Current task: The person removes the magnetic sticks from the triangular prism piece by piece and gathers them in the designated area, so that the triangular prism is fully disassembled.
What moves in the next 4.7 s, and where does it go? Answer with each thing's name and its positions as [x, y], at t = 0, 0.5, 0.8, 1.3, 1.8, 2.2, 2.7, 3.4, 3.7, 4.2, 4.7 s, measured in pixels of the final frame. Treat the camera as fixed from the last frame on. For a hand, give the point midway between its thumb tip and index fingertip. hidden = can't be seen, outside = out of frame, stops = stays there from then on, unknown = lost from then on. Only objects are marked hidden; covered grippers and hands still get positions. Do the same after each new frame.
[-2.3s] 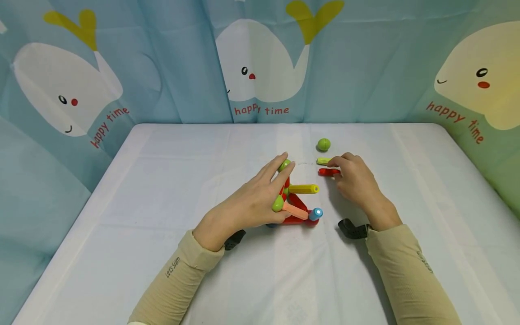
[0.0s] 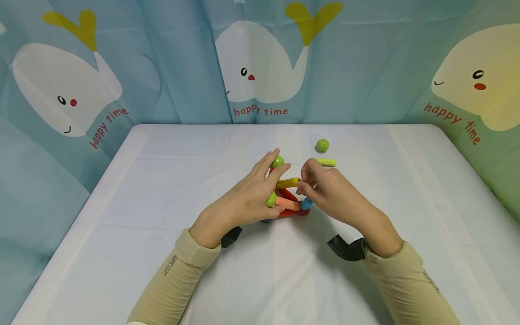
short blue magnetic stick: [307, 203] [307, 203] [306, 206] [312, 207] [316, 216] [317, 212] [322, 206] [326, 197] [330, 191] [333, 180] [332, 179]
right hand: [311, 185] [314, 187] [317, 198] [319, 210] [318, 216] [323, 215] [326, 210] [331, 200] [336, 192] [340, 181] [338, 179]

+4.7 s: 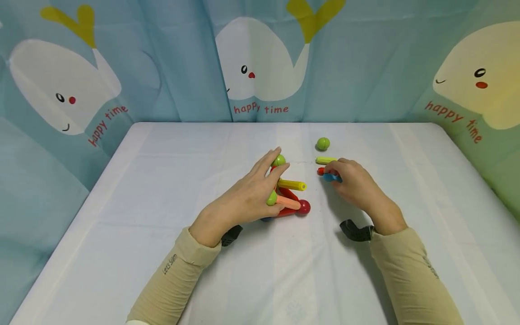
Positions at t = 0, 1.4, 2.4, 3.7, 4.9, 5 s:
right hand: [339, 178] [337, 180] [335, 176] [295, 202] [289, 204] [290, 204]

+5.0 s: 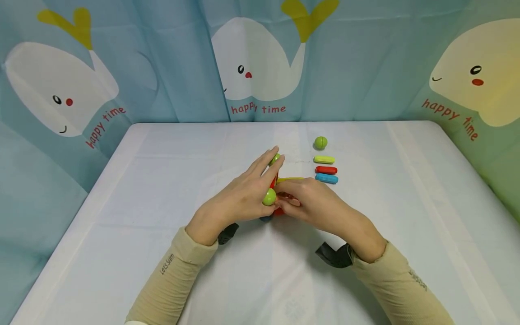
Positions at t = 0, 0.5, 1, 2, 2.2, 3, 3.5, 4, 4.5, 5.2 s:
long salmon magnetic stick: [287, 200] [293, 194] [310, 192] [321, 198] [321, 199] [329, 190] [347, 176] [362, 162] [362, 161] [350, 160]
right hand: [287, 204] [296, 197] [322, 193] [324, 206] [326, 206] [332, 194] [349, 177] [365, 164] [365, 162] [352, 162]

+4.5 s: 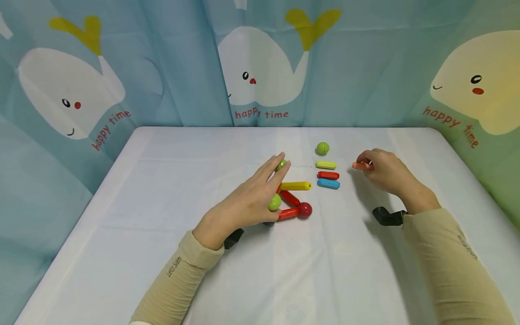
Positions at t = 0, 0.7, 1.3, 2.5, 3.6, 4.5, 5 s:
long salmon magnetic stick: [364, 166] [351, 165] [350, 165] [355, 166] stops
long yellow magnetic stick: [296, 186] [296, 186] [296, 186] [292, 186] [293, 190] [297, 180] [306, 181]
right hand: [366, 168] [354, 167] [357, 164] [303, 182] [298, 191] [303, 180] [310, 181]

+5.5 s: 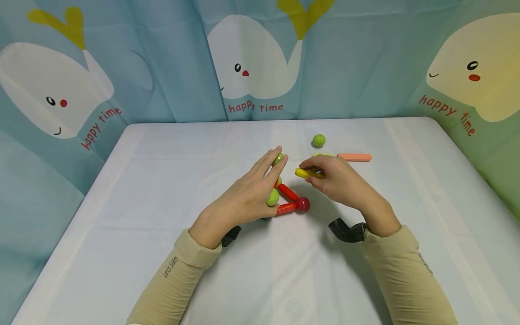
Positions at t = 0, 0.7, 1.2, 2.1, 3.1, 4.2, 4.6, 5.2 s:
long yellow magnetic stick: [309, 173] [330, 169] [344, 165] [361, 158] [355, 171] [352, 167] stops
right hand: [314, 175] [328, 170] [341, 164] [361, 158] [362, 170] [365, 168] stops

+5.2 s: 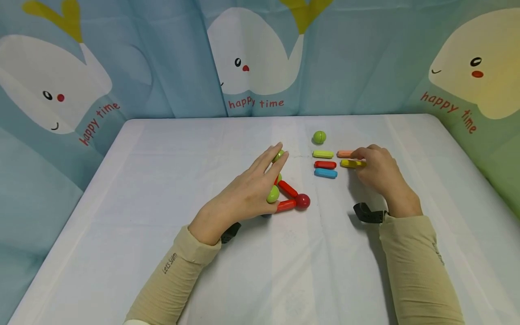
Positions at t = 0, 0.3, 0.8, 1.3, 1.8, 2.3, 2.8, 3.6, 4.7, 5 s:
right hand: [366, 165] [365, 159] [357, 155] [350, 156] [347, 158] [340, 162] [331, 167] [295, 191] [293, 191] [301, 187]

